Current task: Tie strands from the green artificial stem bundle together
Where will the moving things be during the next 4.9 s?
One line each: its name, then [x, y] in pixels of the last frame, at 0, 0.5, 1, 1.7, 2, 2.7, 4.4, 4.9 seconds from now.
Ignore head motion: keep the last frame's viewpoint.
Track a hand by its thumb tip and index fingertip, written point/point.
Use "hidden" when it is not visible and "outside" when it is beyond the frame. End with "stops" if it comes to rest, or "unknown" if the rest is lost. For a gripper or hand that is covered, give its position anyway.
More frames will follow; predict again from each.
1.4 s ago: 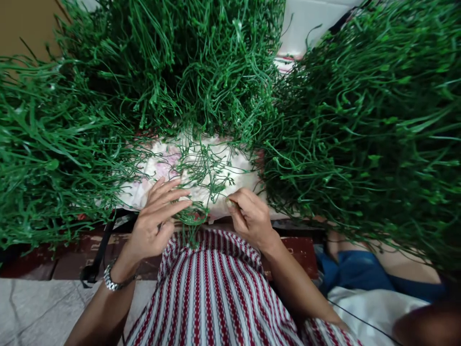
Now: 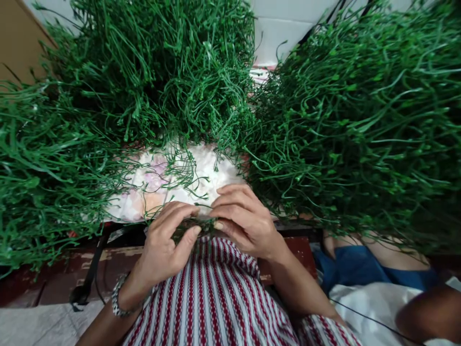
small bunch of green artificial stems: [204, 224] [206, 223] [208, 218] [193, 225] [206, 215] [206, 260] [177, 210] [176, 211]
left hand: [195, 224]/[202, 214] [198, 221]/[206, 224] [199, 221]/[205, 223] [200, 218]/[202, 222] [199, 213]/[202, 217] [200, 253]/[184, 265] [188, 181]/[186, 192] [192, 177]/[189, 190]
right hand: [213, 225]/[208, 216] [207, 229]/[205, 215] [207, 223]/[206, 218] [222, 222]/[217, 207] [196, 226]/[205, 224] [209, 255]/[222, 262] unknown

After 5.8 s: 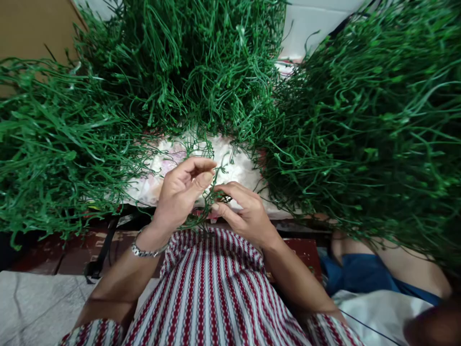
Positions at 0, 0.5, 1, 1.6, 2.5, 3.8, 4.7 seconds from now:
small bunch of green artificial stems: [211, 195] [216, 200] [214, 199] [214, 199] [221, 220] [215, 250] [212, 260]
left hand: [215, 175]/[216, 169] [214, 201]/[211, 202] [210, 199]/[208, 203] [210, 202]/[212, 203] [211, 220]/[205, 230] [204, 244]/[192, 252] [200, 252]/[184, 263]
right hand: [215, 205]/[212, 191] [218, 205]/[220, 204] [216, 203]/[217, 201] [214, 208]/[207, 195] [222, 221]/[224, 225] [218, 248]/[231, 252] [221, 252]/[231, 258]

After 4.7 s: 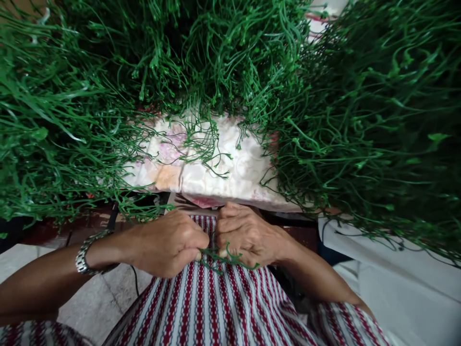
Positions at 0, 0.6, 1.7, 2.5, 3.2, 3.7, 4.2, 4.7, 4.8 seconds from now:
small bunch of green artificial stems: [213, 256] [201, 238] [209, 187] [211, 191] [213, 188] [213, 193] [199, 178] [207, 181] [206, 180]
left hand: [200, 246]/[183, 257] [188, 238]/[170, 251] [208, 180]/[192, 197] [211, 182]/[196, 198] [212, 178]/[200, 193] [217, 183]/[212, 197] [201, 163]/[196, 179] [209, 169]/[206, 181] [206, 170]/[205, 180]
right hand: [223, 249]/[234, 254] [268, 232]/[268, 240] [212, 197]/[219, 207] [211, 202]/[218, 215] [213, 196]/[223, 202] [218, 206]/[226, 217] [228, 229]/[221, 234] [206, 197]/[204, 169] [207, 189]/[204, 187]

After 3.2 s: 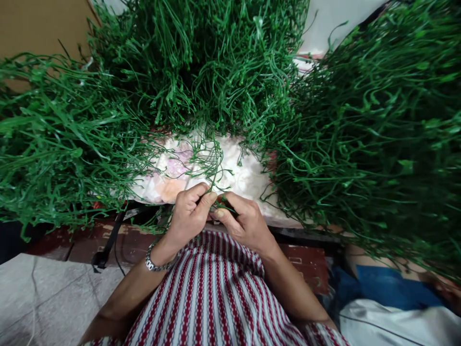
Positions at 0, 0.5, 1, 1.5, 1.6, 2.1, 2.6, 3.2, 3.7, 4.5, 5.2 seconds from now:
small bunch of green artificial stems: [215, 202] [214, 207] [202, 192] [209, 195] [208, 194] [178, 172] [192, 183] [207, 177] [207, 188] [196, 198] [205, 203]
left hand: [213, 192]/[202, 206] [218, 197]/[213, 211] [204, 179]/[199, 193] [211, 185]/[208, 195] [208, 185]/[207, 195] [191, 176]/[189, 188] [205, 187]/[200, 194] [208, 157]/[216, 171] [193, 187]/[198, 176] [188, 200]/[193, 197] [198, 207]/[205, 205]
right hand: [214, 209]/[223, 215] [219, 219]/[226, 229] [227, 240]/[221, 245] [208, 210]/[206, 185] [209, 203]/[206, 201] [215, 253]/[227, 267] unknown

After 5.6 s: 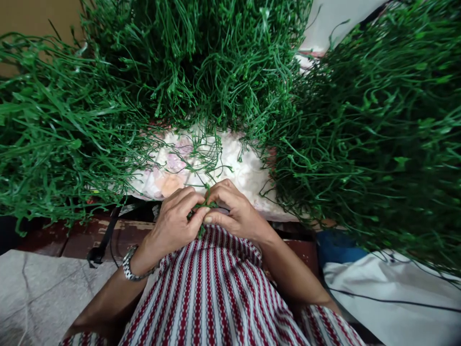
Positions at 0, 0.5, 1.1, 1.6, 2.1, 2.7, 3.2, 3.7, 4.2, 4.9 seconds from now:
small bunch of green artificial stems: [207, 205] [208, 210] [212, 228] [206, 209] [212, 218] [218, 213] [219, 211] [209, 204] [213, 205] [216, 212]
left hand: [204, 205]/[204, 208] [203, 212]/[202, 219] [190, 223]/[190, 237] [209, 192]/[211, 192] [215, 195]/[214, 198] [217, 192]/[216, 195] [215, 203]/[218, 204] [220, 179]/[211, 184] [226, 179]/[216, 184] [220, 190]/[211, 196]
right hand: [204, 219]/[209, 207] [210, 215]/[211, 214] [237, 233]/[230, 242] [232, 207]/[223, 199] [222, 204]/[219, 195] [220, 205]/[222, 206] [217, 208]/[226, 214] [214, 196]/[219, 209] [218, 201]/[228, 215] [221, 211]/[228, 219]

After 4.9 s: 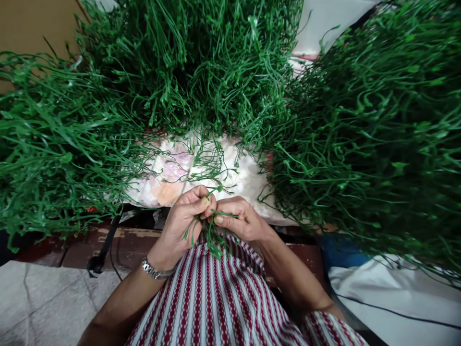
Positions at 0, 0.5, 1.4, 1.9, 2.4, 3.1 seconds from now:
small bunch of green artificial stems: [211, 222] [199, 210] [223, 211] [230, 212] [220, 207] [217, 206]
left hand: [214, 199]/[206, 205] [208, 188]/[201, 192] [217, 214]/[220, 203] [213, 218]/[227, 211] [211, 208]/[215, 205] [212, 202]/[212, 207]
right hand: [215, 220]/[224, 228] [238, 206]/[235, 215] [222, 207]/[221, 212] [236, 204]/[224, 212] [224, 214]/[223, 217] [219, 215]/[226, 222]

